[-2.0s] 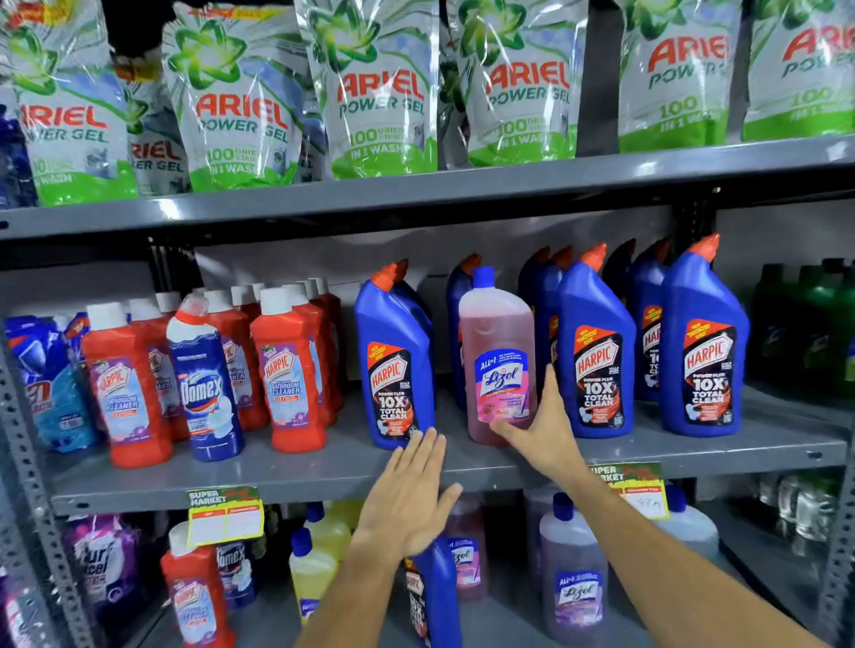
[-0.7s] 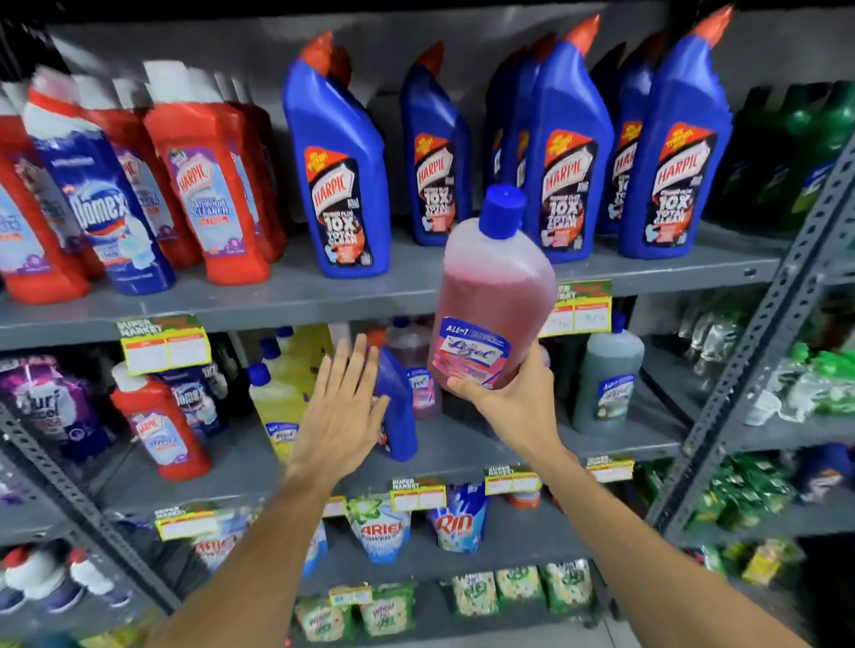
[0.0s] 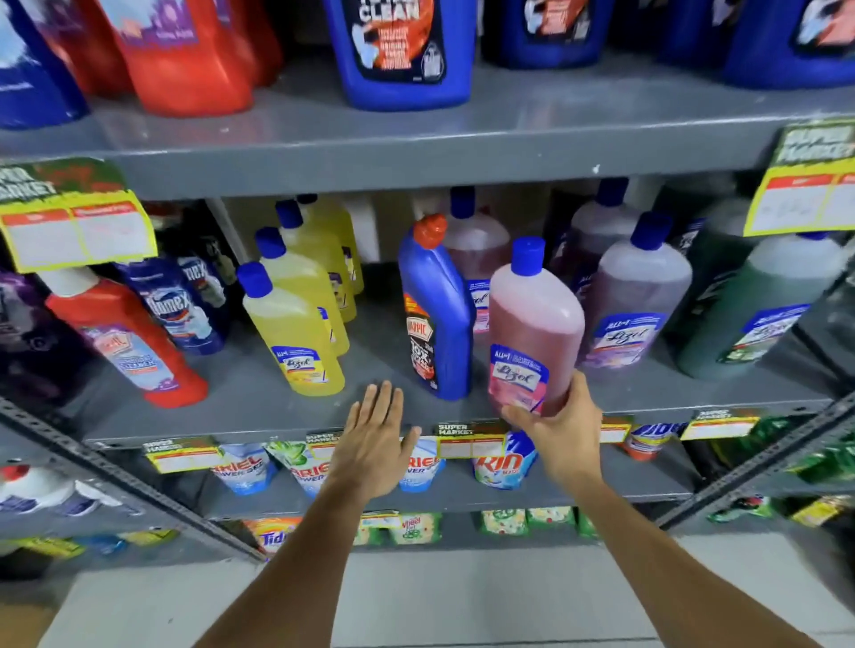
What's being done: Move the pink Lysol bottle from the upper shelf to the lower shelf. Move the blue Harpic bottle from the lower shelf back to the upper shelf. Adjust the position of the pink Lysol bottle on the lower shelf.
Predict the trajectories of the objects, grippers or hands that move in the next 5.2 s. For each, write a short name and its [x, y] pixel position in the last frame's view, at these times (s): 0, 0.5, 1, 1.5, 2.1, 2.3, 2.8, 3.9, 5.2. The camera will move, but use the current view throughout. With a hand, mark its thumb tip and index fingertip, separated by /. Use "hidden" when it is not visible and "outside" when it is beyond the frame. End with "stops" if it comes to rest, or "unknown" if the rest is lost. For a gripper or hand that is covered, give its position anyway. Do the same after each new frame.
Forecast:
pink Lysol bottle: [533, 334] [522, 314] [524, 333] [524, 333] [524, 333] [524, 333] [524, 333] [524, 333] [524, 310]
blue Harpic bottle: [437, 313] [437, 313] [437, 313] [438, 315] [537, 321] [676, 84] outside outside [600, 37]
left hand: [417, 425]/[395, 386] [418, 416]/[399, 379] [395, 419]/[375, 383] [392, 418]/[373, 381] [409, 396]/[373, 332] [413, 286]/[358, 196] [457, 130]/[415, 89] [443, 143]/[419, 115] [437, 409]/[406, 368]
right hand: [502, 411]/[544, 376] [502, 393]/[538, 358] [442, 411]/[472, 367] [425, 390]/[462, 351] [523, 450]/[561, 385] [600, 351]/[656, 261] [641, 40]/outside [602, 65]/outside [505, 384]/[546, 327]

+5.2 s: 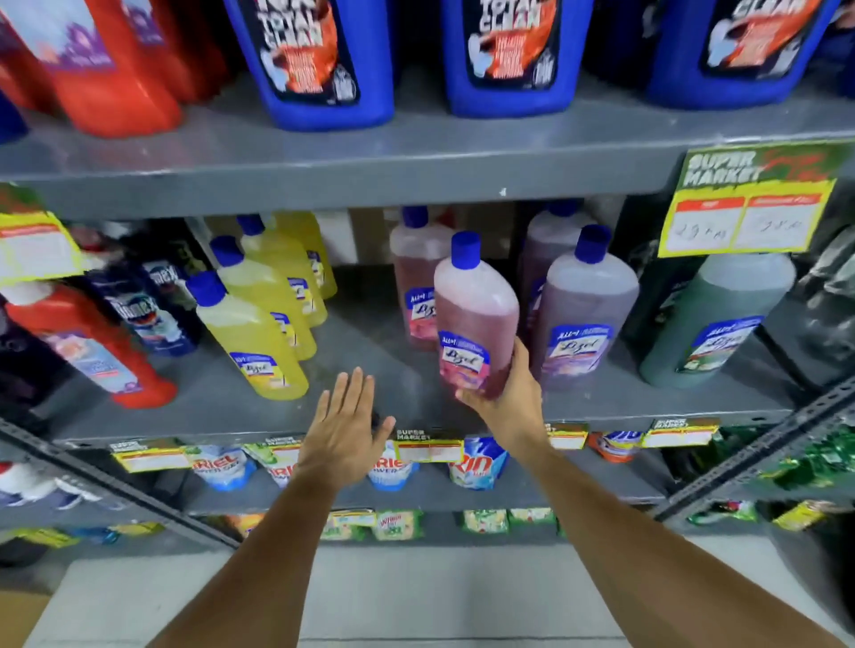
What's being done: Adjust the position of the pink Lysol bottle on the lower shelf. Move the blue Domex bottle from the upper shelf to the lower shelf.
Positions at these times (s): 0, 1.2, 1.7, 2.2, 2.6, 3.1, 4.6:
pink Lysol bottle: [474, 321] [433, 318] [415, 299] stops
blue Domex bottle: [8, 120] [8, 120] [8, 120] [8, 120] outside outside [167, 320]
left hand: [391, 417]/[366, 374] [379, 419]/[358, 385] [354, 433]/[325, 391] outside outside outside [110, 435]/[86, 403]
right hand: [457, 393]/[502, 336] [438, 389]/[453, 344] [418, 422]/[452, 380] outside outside outside [175, 379]/[208, 343]

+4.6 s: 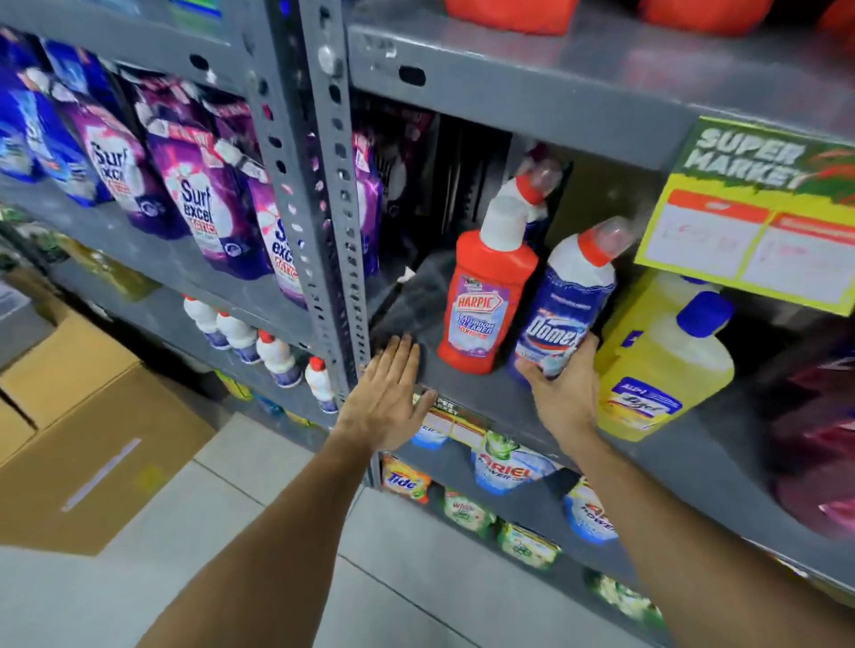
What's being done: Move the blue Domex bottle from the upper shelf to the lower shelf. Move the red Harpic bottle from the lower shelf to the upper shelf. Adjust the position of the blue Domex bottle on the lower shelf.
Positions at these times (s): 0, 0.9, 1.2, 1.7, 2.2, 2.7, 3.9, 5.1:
blue Domex bottle: [565, 305] [578, 295] [578, 295] [578, 295] [578, 295] [578, 295] [578, 295] [572, 278]
red Harpic bottle: [485, 291] [485, 291] [485, 292] [537, 375] outside outside outside outside
left hand: [434, 387]/[413, 339] [435, 387]/[415, 341] [433, 388]/[414, 341] [420, 423]/[391, 362] [514, 91]/outside [562, 77]/[497, 1] [556, 78]/[496, 1] [430, 387]/[410, 345]
right hand: [520, 362]/[563, 337] [467, 372]/[511, 327] [460, 358]/[487, 324] [503, 464]/[535, 411] outside outside outside [520, 342]/[582, 305]

